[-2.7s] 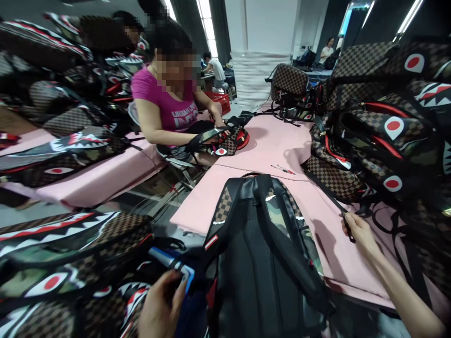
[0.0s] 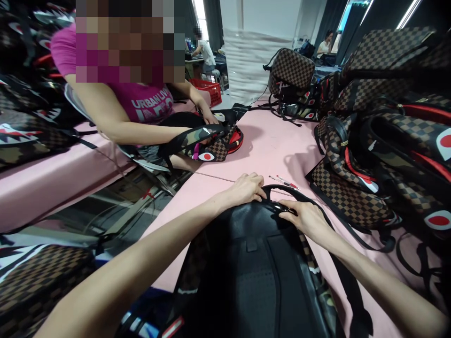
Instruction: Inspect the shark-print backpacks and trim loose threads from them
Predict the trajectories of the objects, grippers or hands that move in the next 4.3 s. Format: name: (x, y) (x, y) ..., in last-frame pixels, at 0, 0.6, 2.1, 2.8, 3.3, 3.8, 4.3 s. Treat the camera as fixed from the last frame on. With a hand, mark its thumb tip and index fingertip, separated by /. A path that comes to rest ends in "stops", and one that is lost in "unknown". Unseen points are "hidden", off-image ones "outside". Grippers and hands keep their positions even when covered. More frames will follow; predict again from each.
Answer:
shark-print checkered backpack: (257, 277) (259, 276) (258, 277) (261, 282) (268, 288) (271, 318) outside
black thread snips: (285, 208) (280, 203) (279, 200) (282, 232) (352, 262) (362, 270) (371, 297)
left hand: (263, 201)/(267, 198) (262, 195)/(262, 199) (262, 197)/(263, 201) (280, 197)/(289, 191) (288, 189)/(276, 196) (291, 193)/(282, 199) (209, 325)/(208, 280)
right hand: (282, 214)/(279, 202) (274, 203)/(275, 201) (272, 203)/(272, 203) (285, 227)/(276, 221) (338, 274)/(327, 269) (346, 280)/(337, 276) (353, 309)/(349, 304)

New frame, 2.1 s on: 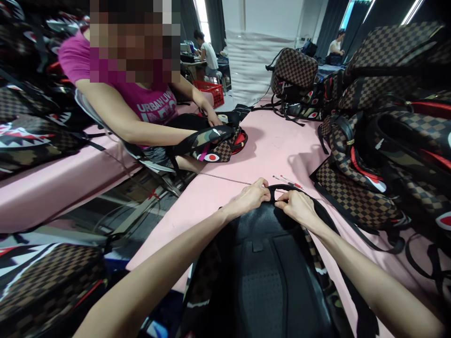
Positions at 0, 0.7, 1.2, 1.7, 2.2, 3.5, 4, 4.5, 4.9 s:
shark-print checkered backpack: (264, 277) (267, 281) (270, 287) (269, 313) outside (275, 305) (274, 306) (273, 322) (272, 333)
black thread snips: (283, 200) (287, 232) (360, 262) (370, 271) (381, 298) hidden hidden outside outside
left hand: (267, 197)/(267, 201) (285, 197)/(294, 191) (293, 189)/(280, 196) (296, 193)/(287, 199) (217, 325)/(215, 279) (180, 222)/(191, 218) (177, 232)/(187, 228) (177, 235)/(183, 234) unknown
right hand: (277, 203)/(277, 203) (290, 227)/(281, 220) (345, 274)/(333, 269) (354, 280)/(344, 277) (362, 311)/(357, 305) unknown

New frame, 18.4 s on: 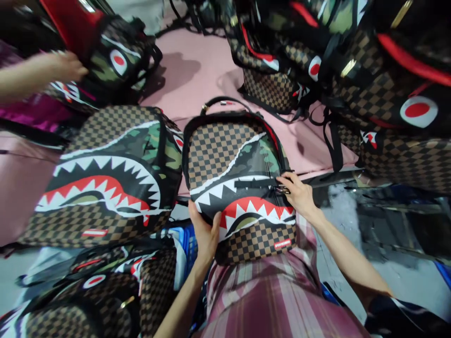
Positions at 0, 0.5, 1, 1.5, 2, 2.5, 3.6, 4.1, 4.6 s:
shark-print checkered backpack: (240, 188) (244, 190) (242, 192) (246, 197) (250, 197) (251, 188) (195, 115) (196, 127) (206, 136)
black thread snips: (283, 190) (334, 180) (298, 164) (302, 170) (300, 179) (310, 168) hidden hidden hidden
clear-barreled pen: hidden hidden hidden hidden (221, 101) (221, 101) (221, 101) (214, 96) (209, 96)
left hand: (218, 214)/(193, 199) (243, 200)/(239, 193) (269, 207)/(267, 213) (278, 240)/(275, 242) (261, 125)/(259, 120) (267, 130)/(257, 125) (201, 99)/(200, 118) (206, 109)/(199, 123) (208, 114)/(211, 126)
right hand: (288, 191)/(279, 181) (330, 174)/(325, 170) (288, 162)/(285, 157) (291, 162)/(287, 160) (291, 172)/(286, 169) (301, 159)/(296, 158) (217, 113)/(218, 111) (215, 101)/(219, 102) (214, 93)/(217, 97)

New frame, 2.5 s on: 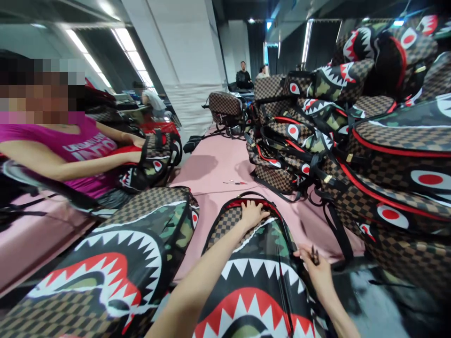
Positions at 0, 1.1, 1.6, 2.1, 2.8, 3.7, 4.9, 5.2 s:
shark-print checkered backpack: (254, 282) (215, 203) (213, 212) (219, 218) (226, 247) (225, 264) stops
black thread snips: (314, 255) hidden hidden hidden (266, 199) stops
clear-barreled pen: (234, 182) (234, 182) (229, 179) (226, 179) (276, 227) (251, 243) stops
left hand: (270, 213)/(262, 207) (223, 193)/(218, 205) (224, 198)/(216, 207) (225, 200)/(224, 208) (237, 202)/(237, 202) (235, 203)/(236, 207) stops
right hand: (302, 249)/(298, 245) (230, 191)/(230, 189) (230, 182)/(233, 182) (231, 178)/(232, 180) (260, 221)/(260, 222) (247, 228)/(243, 225) stops

